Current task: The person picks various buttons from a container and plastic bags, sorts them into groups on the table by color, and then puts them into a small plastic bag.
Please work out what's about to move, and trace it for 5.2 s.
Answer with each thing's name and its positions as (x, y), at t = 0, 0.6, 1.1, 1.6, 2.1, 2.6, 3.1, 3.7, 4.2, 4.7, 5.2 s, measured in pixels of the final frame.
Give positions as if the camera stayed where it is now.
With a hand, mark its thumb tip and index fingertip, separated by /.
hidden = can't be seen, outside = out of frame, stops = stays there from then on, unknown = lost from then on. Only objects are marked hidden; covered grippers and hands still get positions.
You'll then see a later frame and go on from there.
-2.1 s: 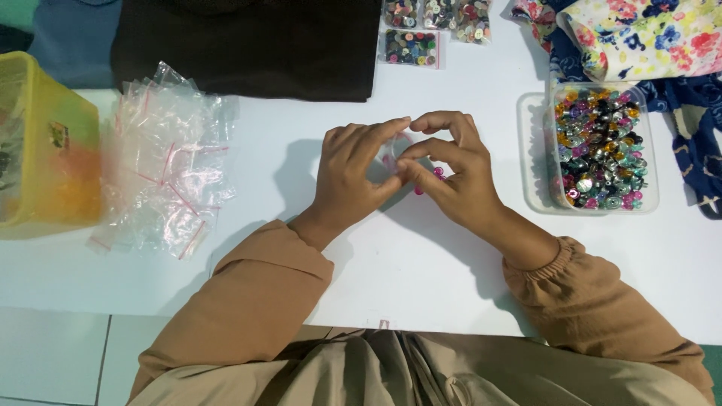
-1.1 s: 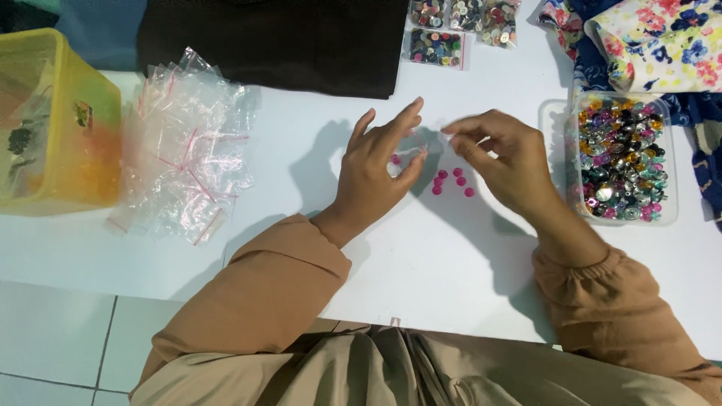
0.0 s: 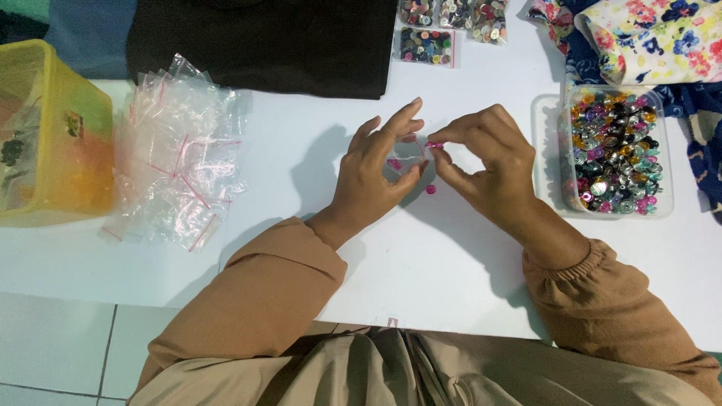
small clear zip bag: (406, 157) (406, 159) (407, 160) (410, 163) (404, 160) (406, 161) (408, 159) (410, 165) (399, 165) (306, 211) (26, 210)
pink button: (431, 189) (431, 189) (431, 189) (431, 189) (431, 189) (433, 189) (441, 144) hidden hidden hidden hidden
pink button: hidden hidden (450, 167) (422, 151) hidden hidden hidden hidden hidden hidden hidden
left hand: (421, 164)/(417, 105) (425, 164)/(423, 107) (425, 163)/(423, 108) (430, 169)/(428, 111) (424, 163)/(417, 107) (424, 163)/(419, 105) (424, 168)/(421, 109) (429, 169)/(426, 110) (419, 166)/(423, 124) (297, 205)/(291, 195) outside
right hand: (431, 145)/(429, 138) (447, 154)/(446, 146) (456, 173)/(451, 160) (417, 161)/(420, 142) (454, 188)/(449, 172) (438, 198)/(432, 185) (432, 150)/(439, 137) (405, 174)/(411, 157) (419, 156)/(417, 156) (305, 209)/(303, 159) (61, 197)/(66, 198)

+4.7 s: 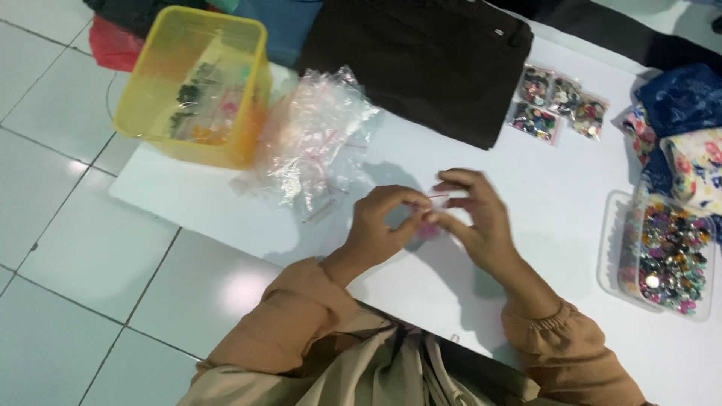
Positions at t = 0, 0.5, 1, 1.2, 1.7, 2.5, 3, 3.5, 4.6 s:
small clear zip bag: (431, 218) (254, 148) (224, 108) (223, 114) hidden hidden hidden hidden hidden
left hand: (424, 210)/(429, 202) (218, 134)/(209, 133) (189, 103)/(185, 91) (220, 121)/(212, 117) (206, 107)/(198, 87) (579, 215)/(597, 206) (649, 260)/(665, 249) (649, 258)/(666, 245) (656, 262)/(673, 248)
right hand: (429, 216)/(441, 177) (270, 146)/(271, 148) (238, 103)/(234, 92) (247, 110)/(242, 102) (236, 125)/(236, 98) (619, 240)/(621, 237) (705, 262)/(709, 257) (662, 266)/(672, 255) (691, 266)/(696, 257)

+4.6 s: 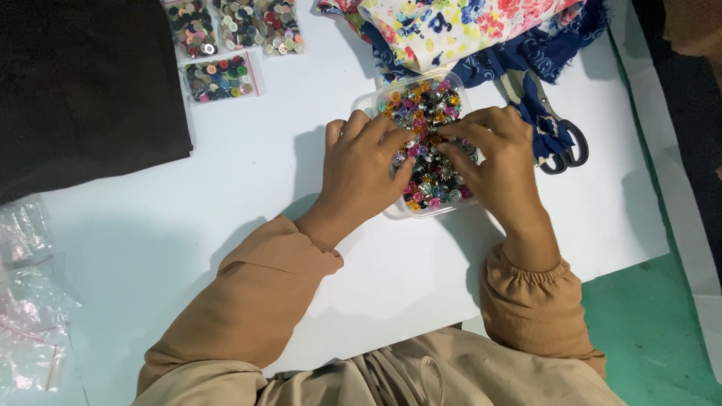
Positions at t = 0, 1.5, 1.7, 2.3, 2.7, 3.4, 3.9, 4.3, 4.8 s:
amber button: hidden hidden hidden (299, 209) (285, 229) stops
left hand: (408, 162)/(411, 139) (415, 140)/(416, 134) (420, 134)/(419, 131) (302, 210)/(293, 212) (285, 235)/(279, 222) (406, 156)/(410, 140) (409, 124)/(406, 123) (415, 121)/(409, 112) (408, 139)/(402, 129)
right hand: (441, 143)/(440, 131) (433, 140)/(440, 133) (434, 136)/(438, 130) (316, 239)/(317, 233) (311, 233)/(309, 215) (436, 121)/(443, 114) (441, 123)/(445, 115) stops

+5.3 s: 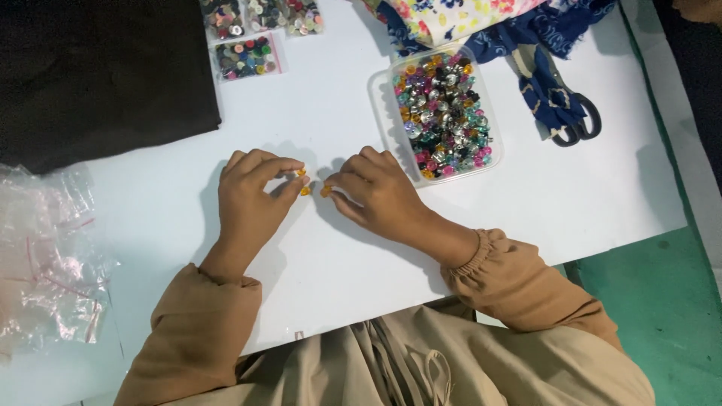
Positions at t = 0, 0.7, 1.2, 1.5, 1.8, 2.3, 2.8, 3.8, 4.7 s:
amber button: hidden hidden hidden hidden hidden hidden hidden (387, 103) (372, 120)
left hand: (299, 179)/(300, 169) (294, 168)/(302, 154) (394, 87)/(401, 77) (395, 93)/(392, 89) (397, 93)/(392, 88) (402, 97)/(399, 86) (403, 96)/(401, 82) (390, 108)/(376, 104) (371, 125)/(368, 108)
right hand: (331, 190)/(330, 184) (401, 104)/(394, 96) (421, 64)/(415, 57) (417, 75)/(419, 70) (416, 83)/(415, 73) (417, 81)/(419, 75) (437, 56)/(443, 55) (437, 55)/(444, 50) (442, 45)/(447, 45)

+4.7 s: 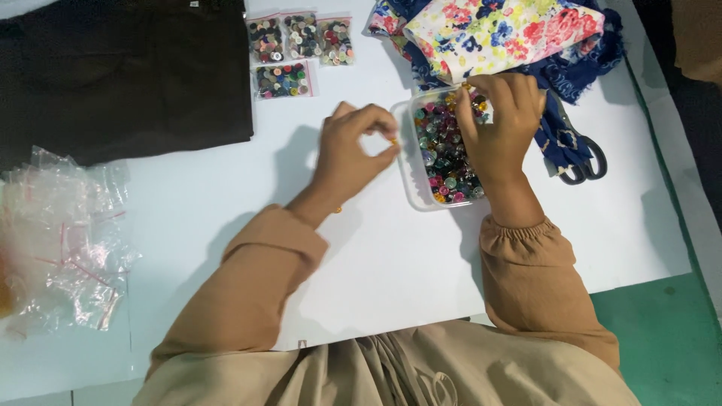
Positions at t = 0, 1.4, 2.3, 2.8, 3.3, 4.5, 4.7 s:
amber button: (395, 143) hidden (316, 180) stops
amber button: (466, 86) (337, 190) stops
left hand: (394, 148)/(393, 132) (311, 173)/(311, 158) (444, 106)/(450, 99) (445, 112)/(446, 101) (444, 107)/(449, 102) (382, 126)/(379, 120) (308, 164)/(300, 159)
right hand: (465, 83)/(469, 83) (350, 174)/(338, 169) (483, 116)/(485, 105) (483, 114)/(483, 107) (481, 109)/(481, 103) (476, 97)/(478, 95) (414, 122)/(409, 129)

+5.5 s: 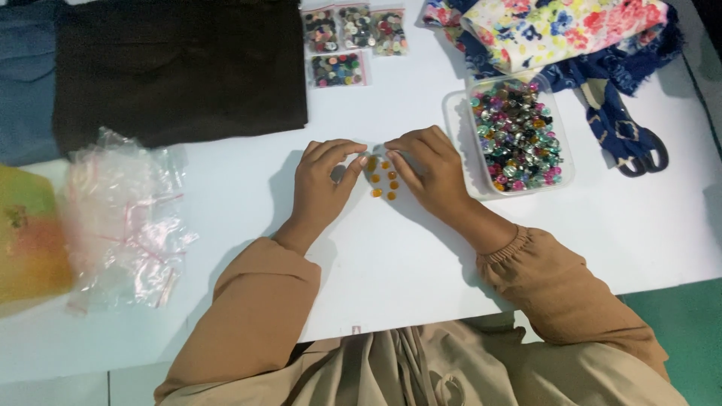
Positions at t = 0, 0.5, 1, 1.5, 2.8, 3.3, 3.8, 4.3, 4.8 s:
small clear zip bag: hidden hidden hidden (127, 291) (325, 159) (325, 162) (342, 167) (344, 170) (342, 177)
left hand: (364, 158)/(365, 150) (193, 256)/(182, 248) (154, 300)/(150, 297) (132, 301)/(137, 300) (328, 155)/(322, 161) (320, 153)/(321, 168) (332, 166)/(336, 176) (347, 179)/(341, 173) (359, 181)/(341, 165)
right hand: (391, 151)/(386, 145) (259, 269)/(262, 266) (175, 288)/(173, 283) (177, 286)/(155, 280) (338, 157)/(328, 148) (338, 163)/(335, 162) (346, 177)/(346, 167) (351, 174)/(349, 167) (358, 172)/(351, 167)

